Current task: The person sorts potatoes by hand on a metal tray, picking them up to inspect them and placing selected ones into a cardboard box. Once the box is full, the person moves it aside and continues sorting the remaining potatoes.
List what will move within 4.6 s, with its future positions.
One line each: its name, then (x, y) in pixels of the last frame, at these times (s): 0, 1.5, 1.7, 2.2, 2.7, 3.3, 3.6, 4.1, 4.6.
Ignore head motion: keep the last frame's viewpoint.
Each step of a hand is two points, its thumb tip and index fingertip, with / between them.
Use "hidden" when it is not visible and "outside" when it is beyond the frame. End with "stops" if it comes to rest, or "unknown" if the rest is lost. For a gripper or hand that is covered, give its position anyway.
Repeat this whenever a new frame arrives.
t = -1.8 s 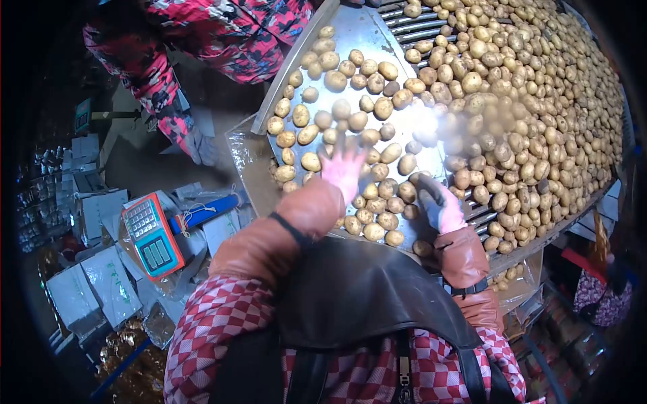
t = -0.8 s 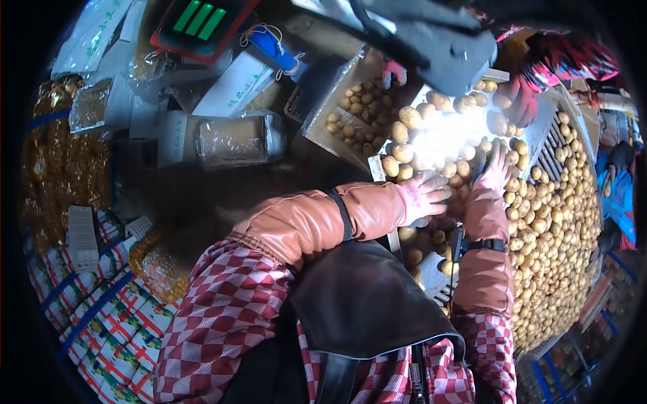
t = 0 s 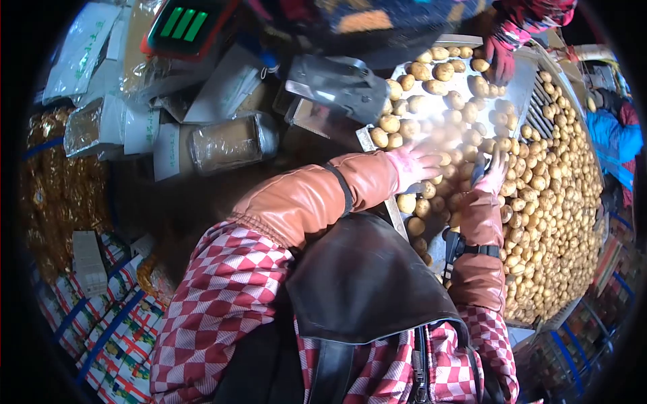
left hand: (426, 188)/(443, 172) (431, 189)/(450, 171) (429, 191)/(452, 183) (417, 182)/(440, 179) (487, 96)/(498, 93) (448, 119)/(458, 114) (481, 147)/(483, 143) (479, 118)/(492, 100) (475, 207)/(497, 180)
right hand: (482, 154)/(498, 144) (451, 192)/(473, 175) (444, 213)/(457, 197) (433, 241)/(440, 242) (449, 213)/(450, 201) (459, 208)/(459, 204) (457, 206)/(457, 201) (468, 196)/(467, 187) (490, 218)/(480, 193)

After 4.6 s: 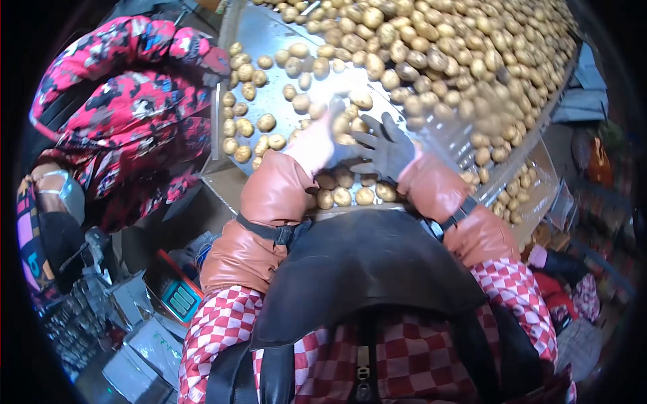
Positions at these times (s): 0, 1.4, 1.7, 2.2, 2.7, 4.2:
left hand: (360, 150)/(343, 105) (293, 180)/(288, 163) (302, 193)/(306, 175) (303, 114)/(299, 97) (297, 173)/(296, 157) (294, 171)/(285, 150)
right hand: (392, 117)/(362, 122) (441, 144)/(431, 133) (407, 121)/(416, 97) (391, 141)/(386, 127) (430, 170)/(435, 155) (430, 41)/(434, 26)

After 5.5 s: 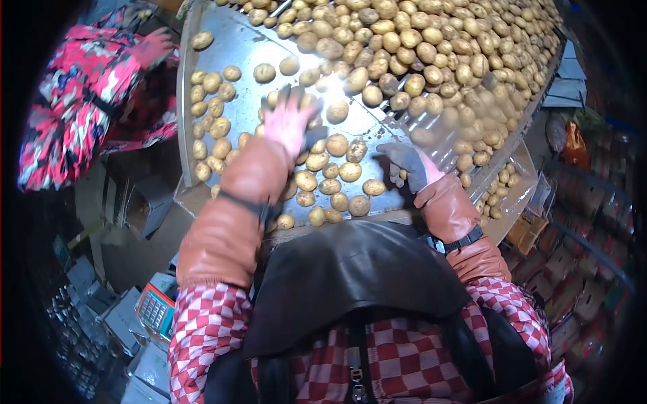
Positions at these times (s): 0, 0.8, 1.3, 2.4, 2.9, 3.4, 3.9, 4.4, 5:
oblong spotted potato: hidden (389, 113) hidden (484, 210) hidden hidden hidden hidden hidden
oval yellow potato: hidden hidden (437, 146) (442, 165) hidden hidden hidden hidden hidden
small potato: (401, 175) (401, 139) (420, 189) (479, 227) (484, 237) (473, 239) hidden hidden hidden
left hand: (324, 128)/(321, 100) (333, 132)/(330, 116) (430, 161)/(419, 158) (437, 172)/(442, 151) (443, 201)/(449, 194) (369, 190)/(373, 174) (369, 198)/(374, 182) (305, 208)/(306, 190) (253, 191)/(245, 172)
right hand: (393, 151)/(382, 153) (392, 111)/(381, 110) (435, 176)/(412, 171) (495, 207)/(482, 203) (502, 238)/(493, 224) (481, 232)/(472, 231) (476, 297)/(482, 289) (450, 199)/(445, 183) (364, 165)/(369, 135)

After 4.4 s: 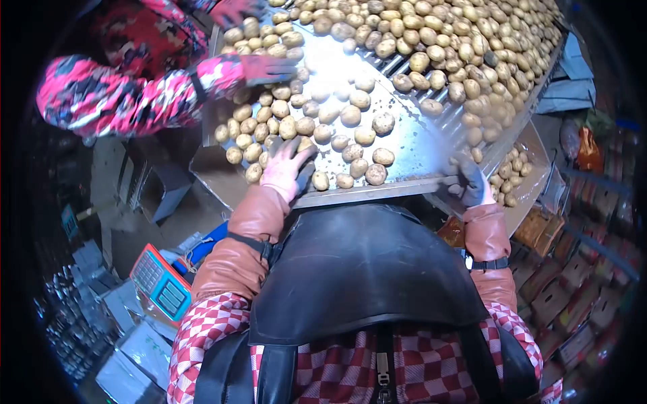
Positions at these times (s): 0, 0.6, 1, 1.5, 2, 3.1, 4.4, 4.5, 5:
long pale potato: hidden hidden hidden hidden (360, 117) (366, 134) hidden hidden hidden
left hand: (316, 168)/(317, 150) (266, 150)/(261, 131) (264, 162)/(265, 149) (290, 192)/(292, 181) (277, 159)/(272, 146) (374, 125)/(370, 112) (375, 145)/(378, 110) (370, 145)/(376, 113) (323, 107)/(325, 92)
right hand: (462, 163)/(456, 152) (376, 128)/(380, 101) (341, 110)/(332, 100) (363, 98)/(363, 88) (366, 109)/(350, 100) (358, 129)/(349, 124) (376, 133)/(377, 137) (376, 134)/(377, 135) (447, 178)/(440, 168)

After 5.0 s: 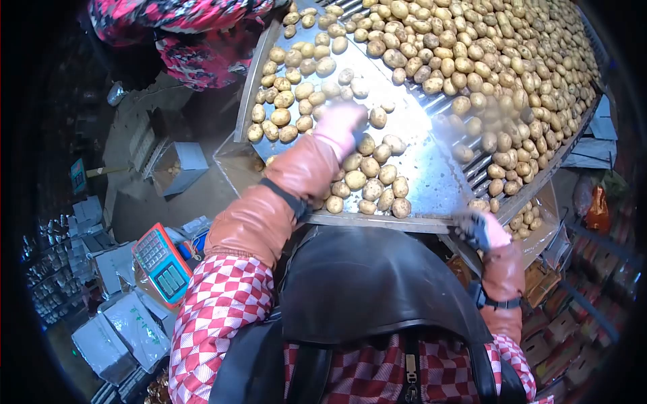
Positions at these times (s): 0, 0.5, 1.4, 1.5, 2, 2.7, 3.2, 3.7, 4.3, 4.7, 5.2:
round brown blemished potato: (401, 207) (401, 207) (401, 207) (401, 207) (401, 207) (401, 207) (401, 207) (401, 207) (401, 207) (315, 183) (331, 163)
oval tan potato: (394, 144) (394, 144) (394, 144) (394, 144) (394, 144) (394, 144) (394, 144) (376, 132) hidden hidden hidden
left hand: (362, 132)/(367, 117) (330, 165)/(328, 142) (346, 136)/(354, 118) (322, 148)/(327, 130) (316, 176)/(317, 160) (279, 133)/(279, 114) (303, 127)/(313, 114) (363, 121)/(362, 105) (290, 169)/(288, 148) (278, 177)/(274, 160) (260, 178)/(254, 167)
right hand: (462, 226)/(459, 214) (429, 184)/(424, 173) (420, 186)/(414, 172) (422, 190)/(417, 175) (375, 189)/(371, 166) (376, 181)/(366, 160) (406, 159)/(401, 143) (392, 118)/(377, 119) (389, 173)/(385, 169) (343, 175)/(349, 158) (391, 163)/(385, 160)

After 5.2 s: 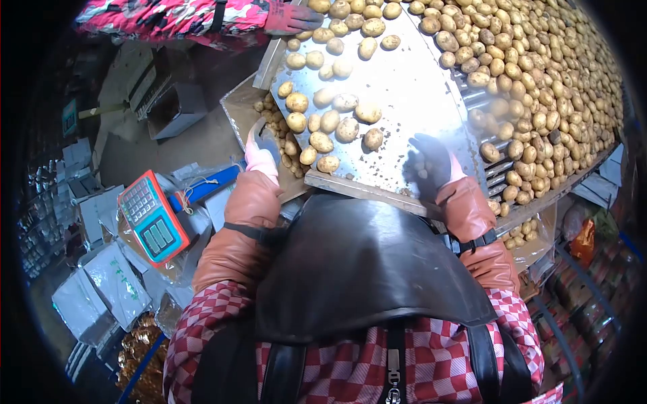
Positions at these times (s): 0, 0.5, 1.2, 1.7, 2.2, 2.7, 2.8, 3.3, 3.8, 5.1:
round brown blemished potato: (373, 139) (373, 139) (373, 139) (373, 139) (373, 139) (390, 138) (386, 136) (393, 137) stops
left hand: (275, 131)/(271, 117) (323, 138)/(326, 117) (352, 89)/(360, 79) (328, 105)/(340, 84) (357, 133)/(371, 109) (381, 155)/(396, 127) (360, 129)/(372, 119) (340, 103)/(352, 80) (322, 78)/(326, 84) (317, 122)/(311, 99)
right hand: (423, 143)/(415, 138) (436, 151)/(423, 150) (449, 160)/(439, 156) (459, 164)/(449, 158) (413, 148)/(405, 139) (396, 144)/(396, 130) (409, 137)/(394, 140) (411, 146)/(399, 147) (423, 145)/(428, 130) (491, 240)/(485, 225)

